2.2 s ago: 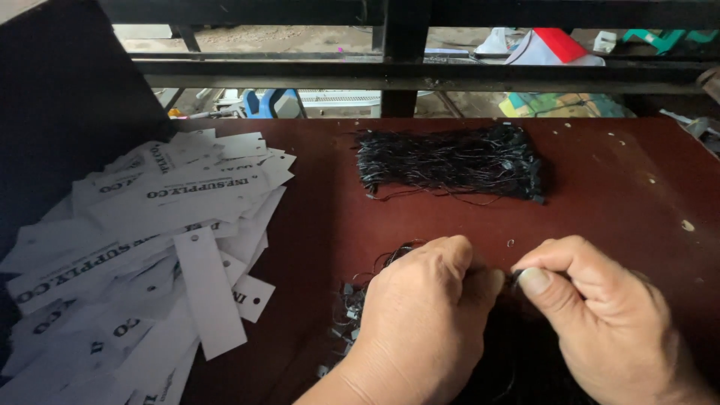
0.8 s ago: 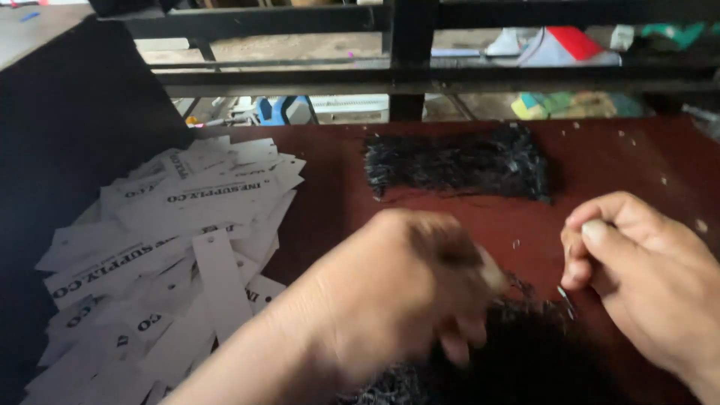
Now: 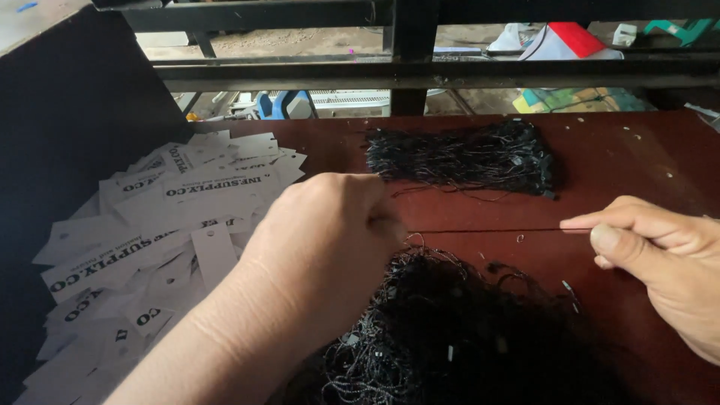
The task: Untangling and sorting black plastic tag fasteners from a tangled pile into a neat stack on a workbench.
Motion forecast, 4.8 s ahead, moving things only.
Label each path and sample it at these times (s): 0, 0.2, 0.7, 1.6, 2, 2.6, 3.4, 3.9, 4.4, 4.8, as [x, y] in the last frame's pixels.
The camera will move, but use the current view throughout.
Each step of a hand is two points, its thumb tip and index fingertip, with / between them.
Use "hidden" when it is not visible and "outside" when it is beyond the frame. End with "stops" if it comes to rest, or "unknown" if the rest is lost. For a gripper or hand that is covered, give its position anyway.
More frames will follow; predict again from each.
black string tag fastener: [481, 231] [465, 229] [470, 221] [462, 214] [465, 206] [453, 143] hidden hidden hidden hidden
black string tag fastener: hidden hidden hidden hidden hidden hidden hidden [398, 218] [409, 207] [435, 207]
left hand: [386, 227]/[385, 242] [353, 219]/[350, 237] [356, 215]/[351, 221] [347, 223]/[349, 233] [344, 212]/[348, 225] [351, 141]/[361, 140] [416, 232]/[398, 238] [383, 215]/[364, 241] [408, 204]/[402, 212] [426, 180]/[441, 183]
right hand: [595, 235]/[571, 223] [585, 246]/[561, 222] [579, 230]/[588, 229] [589, 214]/[579, 212] [589, 205]/[587, 203] [553, 142]/[548, 145] [587, 165]/[593, 149] [504, 275]/[491, 259] [511, 269]/[515, 276] [514, 265]/[517, 269]

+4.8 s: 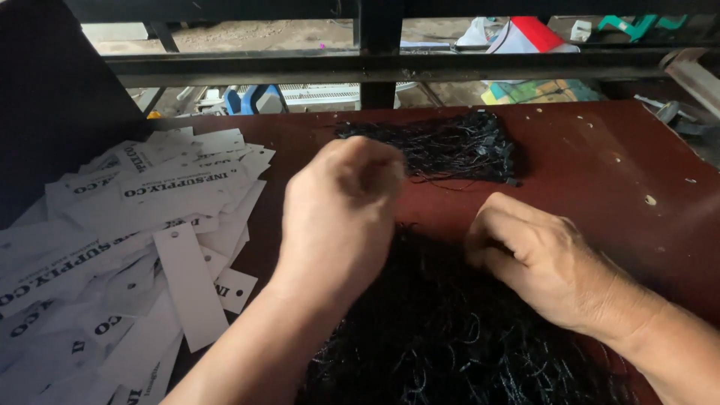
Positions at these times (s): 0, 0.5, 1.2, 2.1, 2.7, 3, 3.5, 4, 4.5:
black string tag fastener: [399, 197] [447, 206] [439, 191] [452, 221] [466, 196] [483, 184] [444, 179] [436, 175] [432, 177]
left hand: [389, 170]/[404, 173] [455, 209]/[454, 205] [420, 179]/[416, 190] [447, 217]/[460, 203] [502, 218]/[493, 203] [456, 188]/[472, 197] [359, 185]/[360, 184] [355, 169]/[350, 173] [337, 168]/[346, 171]
right hand: [479, 251]/[481, 254] [454, 200]/[456, 198] [465, 206]/[458, 196] [464, 216]/[458, 217] [469, 174]/[469, 171] [527, 158]/[519, 160] [542, 183]/[532, 186] [525, 163]/[516, 161] [522, 168]/[515, 165]

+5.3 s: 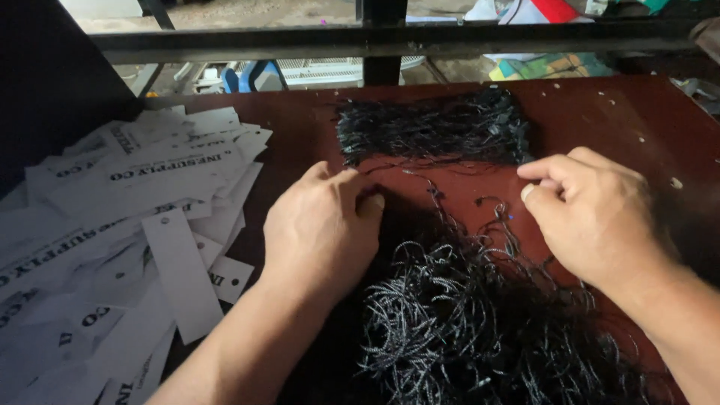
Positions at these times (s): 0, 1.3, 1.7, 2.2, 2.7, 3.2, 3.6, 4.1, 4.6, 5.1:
left hand: [372, 195]/[362, 208] [378, 186]/[378, 184] [396, 203]/[386, 211] [356, 232]/[347, 229] [342, 232]/[352, 234] [349, 221]/[353, 230] [444, 218]/[459, 209] [457, 223]/[451, 208] [455, 240]/[458, 237] [437, 230]/[460, 215]
right hand: [546, 186]/[521, 176] [495, 194]/[490, 181] [482, 226]/[468, 212] [482, 229]/[467, 201] [484, 217]/[473, 201] [487, 215]/[477, 203] [490, 207]/[476, 197] [462, 241]/[461, 213] [488, 225]/[493, 229] [454, 249]/[439, 231]

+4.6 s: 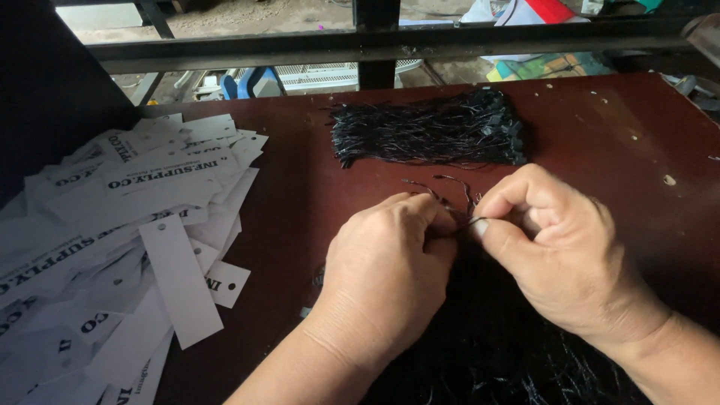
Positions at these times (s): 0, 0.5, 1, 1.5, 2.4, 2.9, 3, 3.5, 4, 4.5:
black string tag fastener: hidden hidden hidden hidden hidden [428, 222] [431, 220] [460, 217] [478, 194] [498, 185]
left hand: [445, 238]/[449, 236] [427, 229]/[450, 214] [395, 218]/[390, 210] [375, 226]/[367, 227] [423, 231]/[432, 196] [407, 245]/[424, 222] [408, 242]/[418, 218] [406, 200]/[389, 165] [419, 235]/[399, 208] [407, 258]/[399, 248]
right hand: [479, 224]/[485, 227] [446, 248]/[430, 230] [464, 226]/[456, 210] [492, 221]/[501, 234] [464, 200]/[453, 187] [431, 235]/[429, 225] [444, 222]/[436, 223] [477, 217]/[456, 212] [501, 179]/[483, 175] [589, 122]/[577, 129]

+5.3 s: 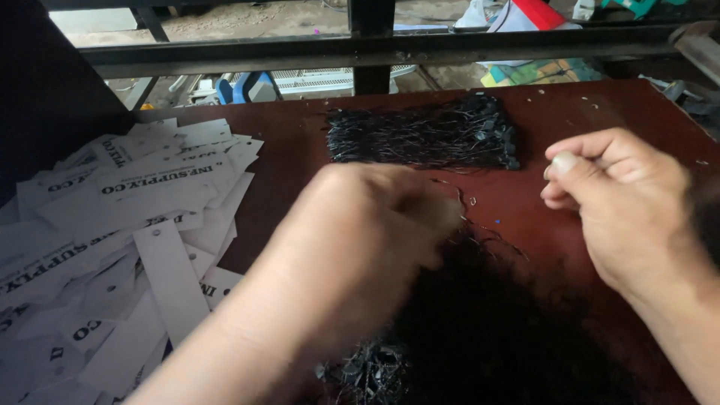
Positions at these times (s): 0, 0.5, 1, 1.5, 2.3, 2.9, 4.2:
black string tag fastener: [501, 200] [507, 199] [502, 189] [488, 210] [494, 180] [504, 192] [436, 167]
tangled pile of black tag fasteners: [459, 326] [462, 327] [452, 316] [459, 325] [448, 316] [458, 329] [439, 322]
left hand: [450, 212]/[454, 249] [515, 235]/[513, 216] [363, 203]/[372, 204] [413, 201]/[388, 124] [373, 221]/[371, 236] [413, 280]/[386, 280] [337, 165]/[333, 177]
right hand: [557, 156]/[552, 150] [539, 147]/[531, 140] [620, 129]/[619, 124] [526, 178]/[518, 171] [632, 133]/[634, 128] [566, 166]/[559, 163] [538, 156]/[542, 158]

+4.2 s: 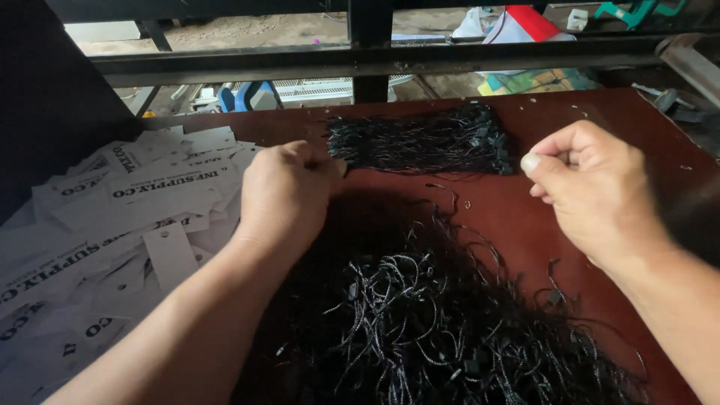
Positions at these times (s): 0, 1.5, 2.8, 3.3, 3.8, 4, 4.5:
black string tag fastener: hidden hidden [468, 225] [448, 236] [491, 208] [505, 204] [508, 199]
tangled pile of black tag fasteners: [439, 321] [439, 321] [436, 314] [440, 317] [452, 326] [449, 322] [458, 334]
left hand: [339, 169]/[335, 180] [336, 164]/[303, 199] [359, 223]/[361, 225] [344, 162]/[342, 170] [466, 231]/[469, 252] [395, 226]/[371, 264] [481, 226]/[468, 271]
right hand: [530, 161]/[534, 162] [481, 203]/[476, 195] [487, 220]/[464, 217] [470, 240]/[458, 228] [520, 170]/[513, 156] [552, 154]/[546, 151] [553, 158]/[554, 156]

